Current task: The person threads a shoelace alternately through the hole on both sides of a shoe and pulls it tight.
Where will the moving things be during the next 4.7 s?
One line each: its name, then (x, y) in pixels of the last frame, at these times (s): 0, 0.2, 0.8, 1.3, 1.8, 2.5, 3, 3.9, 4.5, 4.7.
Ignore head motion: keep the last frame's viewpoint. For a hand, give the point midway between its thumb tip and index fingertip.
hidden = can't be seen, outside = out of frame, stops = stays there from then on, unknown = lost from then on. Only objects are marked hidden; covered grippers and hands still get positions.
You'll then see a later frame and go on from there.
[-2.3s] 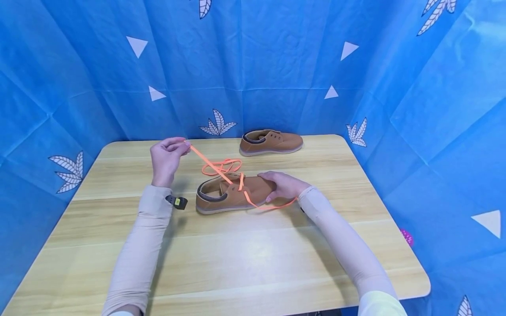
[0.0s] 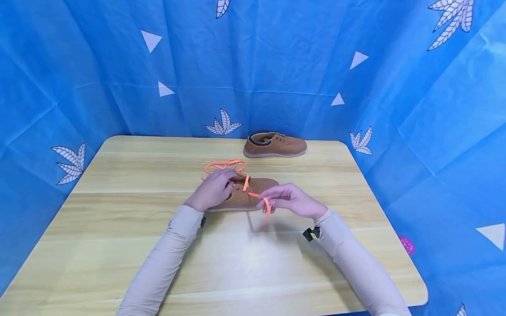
right hand: (260, 201) (260, 188) (253, 140) (246, 114) (235, 132) (241, 165) (239, 173) (243, 168) (261, 191) (261, 190)

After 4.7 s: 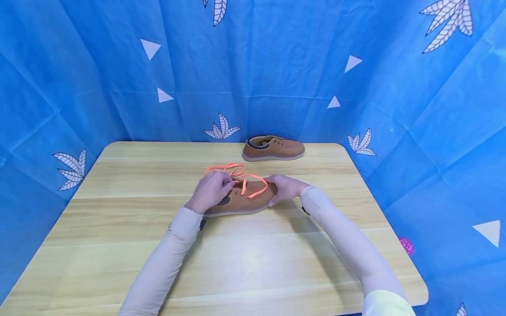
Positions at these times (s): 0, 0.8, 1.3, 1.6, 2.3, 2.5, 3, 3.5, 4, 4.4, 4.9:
left hand: (230, 186) (214, 220) (207, 228) (202, 228) (207, 229) (228, 193) (240, 183) (241, 183) (230, 189) (218, 220) (223, 215)
right hand: (260, 194) (262, 195) (263, 194) (262, 194) (249, 181) (240, 182) (239, 183) (242, 183) (251, 184) (256, 194) (257, 194)

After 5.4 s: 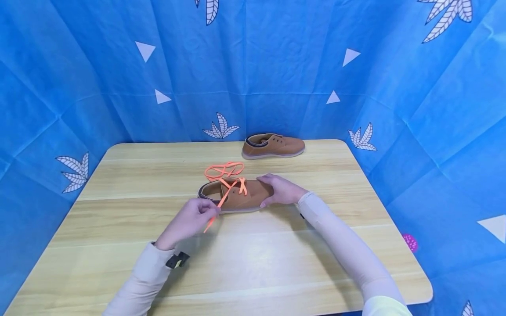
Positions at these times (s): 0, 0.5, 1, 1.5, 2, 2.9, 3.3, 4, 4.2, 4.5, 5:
left hand: (215, 213) (213, 215) (219, 214) (214, 190) (229, 195) (230, 196) (231, 195) (228, 202) (229, 203) (227, 202) (224, 212)
right hand: (255, 192) (255, 191) (222, 189) (223, 182) (231, 169) (236, 186) (234, 186) (234, 190) (233, 192) (234, 182) (255, 192)

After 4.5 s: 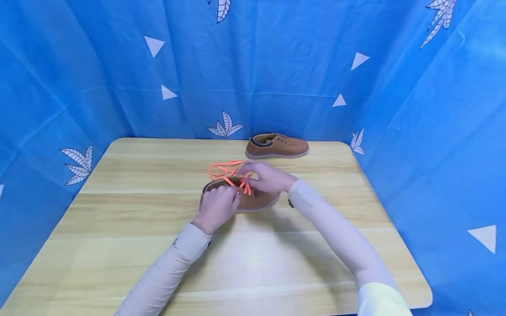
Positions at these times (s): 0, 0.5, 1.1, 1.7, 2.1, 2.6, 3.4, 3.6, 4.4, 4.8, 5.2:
left hand: (231, 200) (227, 210) (214, 241) (210, 247) (225, 220) (231, 214) (215, 230) (213, 230) (219, 176) (233, 179) (231, 176)
right hand: (238, 180) (259, 192) (260, 191) (259, 191) (259, 192) (259, 191) (235, 178) (221, 179) (228, 141) (239, 170) (237, 185)

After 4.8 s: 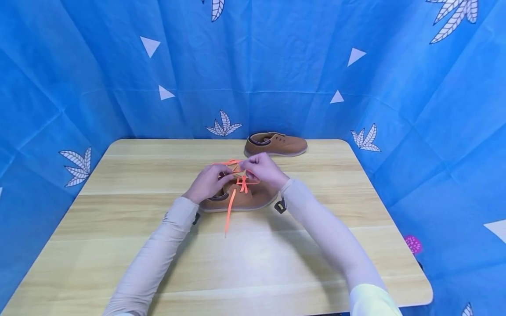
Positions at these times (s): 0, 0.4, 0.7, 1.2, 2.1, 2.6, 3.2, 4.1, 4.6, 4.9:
left hand: (231, 178) (229, 175) (229, 175) (228, 174) (225, 169) (206, 154) (194, 146) (216, 163) (226, 173) (223, 172)
right hand: (237, 168) (235, 184) (232, 183) (230, 182) (252, 185) (256, 190) (256, 191) unknown

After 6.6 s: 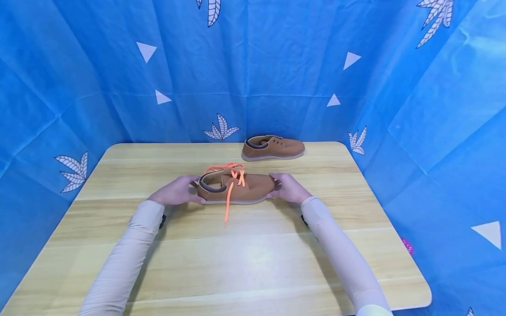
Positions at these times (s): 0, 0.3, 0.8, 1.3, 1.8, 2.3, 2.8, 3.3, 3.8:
brown shoe: (273, 148) (273, 148) (272, 148) (250, 149) (236, 150) (232, 148) (226, 136) (232, 163) (238, 207)
left hand: (203, 191) (197, 175) (192, 162) (197, 155) (195, 151) (193, 153) (187, 143) (193, 172) (200, 218)
right hand: (265, 185) (283, 165) (301, 144) (278, 146) (266, 148) (259, 148) (258, 140) (267, 161) (272, 207)

